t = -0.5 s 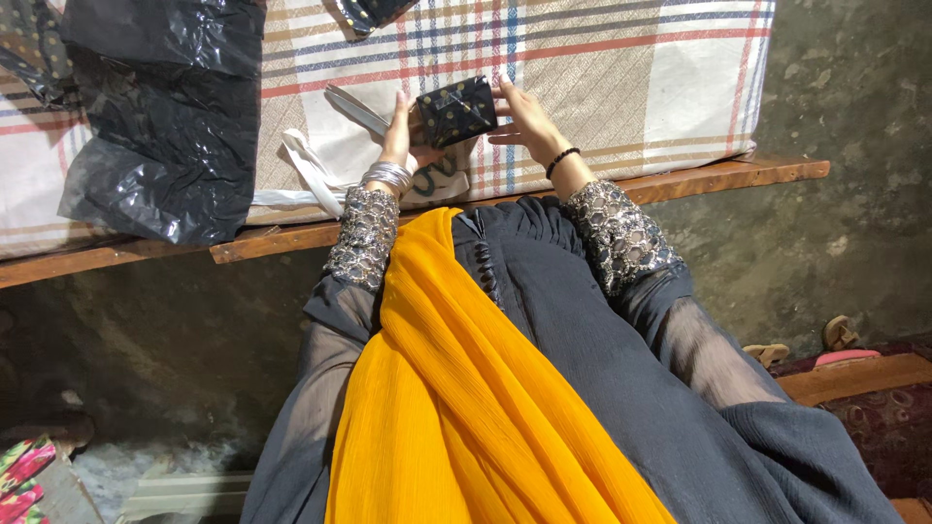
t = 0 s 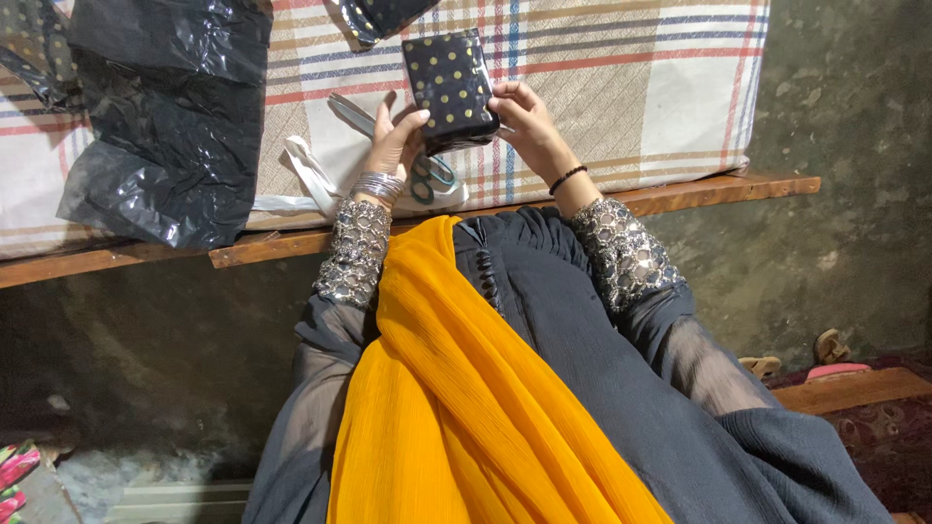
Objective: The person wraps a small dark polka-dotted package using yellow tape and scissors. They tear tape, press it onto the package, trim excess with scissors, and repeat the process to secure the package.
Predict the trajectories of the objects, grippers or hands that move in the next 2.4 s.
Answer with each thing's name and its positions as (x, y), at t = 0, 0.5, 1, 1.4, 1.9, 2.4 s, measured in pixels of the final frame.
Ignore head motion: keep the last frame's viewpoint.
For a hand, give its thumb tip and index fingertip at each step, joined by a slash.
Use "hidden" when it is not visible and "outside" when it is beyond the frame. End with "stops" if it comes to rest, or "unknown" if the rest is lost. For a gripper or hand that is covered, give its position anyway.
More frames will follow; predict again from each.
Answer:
small black polka-dotted package: (449, 90) (445, 100) (463, 112) stops
left hand: (422, 115)/(397, 91) (436, 124)/(420, 97) (455, 140)/(432, 109) (459, 159)/(417, 87) (463, 162)/(413, 88) (471, 162)/(420, 88)
right hand: (495, 102)/(496, 93) (489, 98)/(482, 76) (489, 88)/(485, 82) (500, 93)/(479, 81) (494, 91)/(476, 95) (494, 96)/(480, 89)

